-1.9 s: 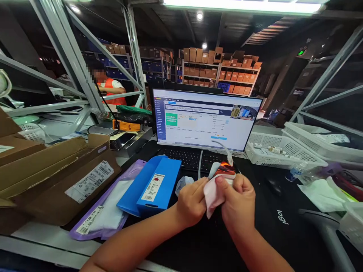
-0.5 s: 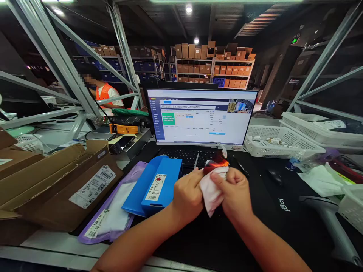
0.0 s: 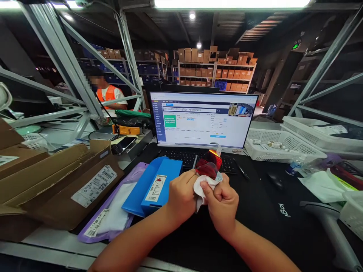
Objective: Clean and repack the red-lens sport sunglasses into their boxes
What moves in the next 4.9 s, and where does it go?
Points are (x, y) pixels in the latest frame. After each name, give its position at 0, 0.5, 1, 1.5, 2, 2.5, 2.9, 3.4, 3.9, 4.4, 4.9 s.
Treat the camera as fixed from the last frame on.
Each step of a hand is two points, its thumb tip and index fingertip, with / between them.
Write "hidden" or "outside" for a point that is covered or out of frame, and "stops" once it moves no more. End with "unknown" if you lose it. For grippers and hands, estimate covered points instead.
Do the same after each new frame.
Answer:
red-lens sport sunglasses: (209, 166) (216, 176) (218, 180) (213, 168) (210, 176) (220, 191) (219, 200) (218, 206) (213, 205) (212, 185) (221, 194)
white cleaning cloth: (204, 187) (224, 186) (233, 190) (209, 195) (260, 181) (248, 193) (238, 202) (238, 220) (224, 224) (231, 238) (240, 188)
left hand: (206, 182)/(203, 185) (213, 187)/(212, 190) (215, 191)/(216, 190) (210, 187)/(209, 189) (200, 185)/(201, 188) (209, 199)/(205, 197) (211, 210)/(204, 203) (212, 210)/(207, 201) (212, 209)/(210, 205) (220, 215)/(213, 220) (216, 206)/(210, 198)
right hand: (202, 186)/(219, 206) (226, 169)/(243, 189) (229, 168)/(248, 185) (213, 182)/(233, 199) (251, 181)/(277, 185) unknown

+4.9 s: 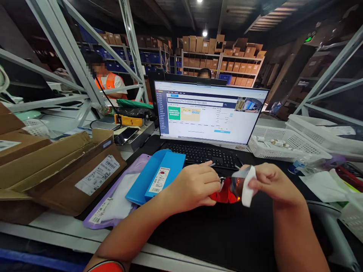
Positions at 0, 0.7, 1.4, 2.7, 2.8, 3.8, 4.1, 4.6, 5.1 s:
red-lens sport sunglasses: (228, 190) (212, 158) (219, 159) (220, 155) (218, 156) (217, 187) (213, 184) stops
white cleaning cloth: (247, 185) (225, 175) (221, 184) (222, 177) (214, 184) (229, 197) (223, 203) (224, 208) (222, 204)
left hand: (223, 202)/(217, 193) (207, 168)/(204, 172) (212, 171)/(210, 166) (211, 178)/(219, 165) (207, 176)/(215, 166) (212, 185)/(218, 176) (214, 185)/(217, 180) (217, 190)/(221, 187) (211, 185)/(219, 181)
right hand: (247, 183)/(271, 183) (243, 159)/(227, 162) (228, 167)/(238, 182) (221, 167)/(238, 185) (211, 174)/(227, 191) (224, 192)/(246, 201) (214, 197)/(239, 199) (214, 200)/(239, 203) (217, 197)/(241, 197)

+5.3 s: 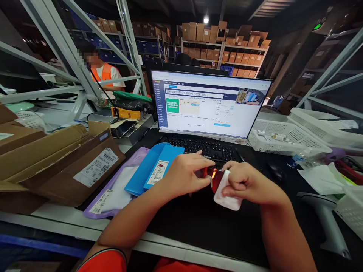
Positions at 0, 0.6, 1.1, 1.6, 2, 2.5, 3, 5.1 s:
red-lens sport sunglasses: (214, 177) (213, 179) (215, 165) (223, 151) (231, 159) (227, 170) (229, 158) (219, 165)
white cleaning cloth: (227, 193) (225, 193) (225, 188) (222, 181) (233, 192) (245, 173) (229, 190) (285, 165)
left hand: (208, 174)/(217, 168) (207, 175)/(217, 171) (216, 173)/(224, 156) (215, 180)/(218, 161) (215, 182)/(225, 172) (214, 182)/(228, 173) (213, 178)/(224, 170) (202, 171)/(206, 170)
right hand: (221, 194)/(247, 189) (221, 189)/(246, 189) (216, 179)/(239, 185) (219, 176)/(233, 186) (224, 181)/(236, 184) (244, 154)/(256, 162) (219, 173)/(237, 183) (288, 159)/(320, 181)

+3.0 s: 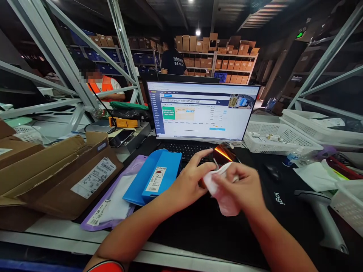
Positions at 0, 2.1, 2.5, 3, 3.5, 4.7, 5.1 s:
red-lens sport sunglasses: (222, 160) (213, 168) (218, 184) (221, 149) (200, 156) (215, 169) (215, 173)
white cleaning cloth: (223, 190) (273, 164) (237, 195) (230, 172) (208, 177) (227, 176) (228, 179)
left hand: (209, 181)/(218, 172) (197, 174)/(201, 173) (204, 179)/(211, 183) (204, 166)/(206, 146) (204, 164)/(204, 156) (209, 176)/(214, 157) (208, 179)/(218, 160)
right hand: (213, 175)/(231, 183) (275, 158)/(305, 176) (229, 191)/(255, 191) (230, 168)/(251, 179) (208, 178)/(217, 188) (223, 168)/(239, 190) (226, 161)/(242, 180)

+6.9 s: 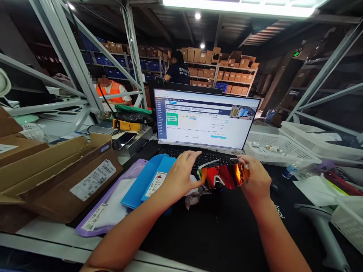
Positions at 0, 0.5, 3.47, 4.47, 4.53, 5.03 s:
red-lens sport sunglasses: (222, 175) (222, 173) (238, 184) (230, 213) (230, 215) (217, 221)
translucent white protective sleeve: (193, 185) (193, 185) (193, 167) (203, 179) (202, 181) (201, 183)
left hand: (200, 181)/(203, 154) (195, 166)/(199, 167) (185, 148)/(185, 154) (205, 206)/(206, 217) (207, 211)/(209, 221) (196, 199)/(197, 206)
right hand: (241, 163)/(237, 159) (234, 165)/(231, 160) (257, 194)/(249, 188) (251, 237)/(242, 225) (249, 238)/(241, 226) (238, 235)/(229, 224)

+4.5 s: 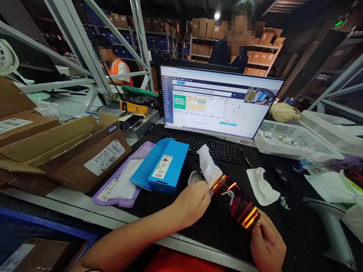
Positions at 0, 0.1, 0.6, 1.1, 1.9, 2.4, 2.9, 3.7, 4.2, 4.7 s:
red-lens sport sunglasses: (234, 200) (234, 201) (220, 206) (224, 205) (229, 194) (230, 194) (226, 192) (238, 185) (244, 183) (255, 179)
translucent white protective sleeve: (209, 165) (208, 167) (207, 169) (207, 155) (216, 165) (223, 178) (224, 191) (237, 185) (243, 184) (255, 180)
gray cloth pouch: (196, 178) (196, 178) (196, 178) (196, 178) (196, 178) (196, 178) (196, 178) (207, 175) (202, 165) (206, 144)
left hand: (209, 191)/(209, 201) (211, 196)/(212, 205) (202, 184)/(202, 190) (218, 189)/(225, 192) (215, 188)/(213, 195) (219, 198)/(218, 204) (236, 234)/(231, 239) (202, 187)/(200, 178) (189, 156)/(192, 158) (198, 133)/(199, 129)
right hand: (254, 224)/(246, 213) (252, 224)/(245, 213) (241, 220)/(233, 210) (241, 215)/(230, 205) (236, 214)/(231, 212) (234, 213)/(229, 209) (243, 203)/(235, 198) (245, 195)/(244, 189) (253, 195)/(250, 189) (258, 193)/(259, 182)

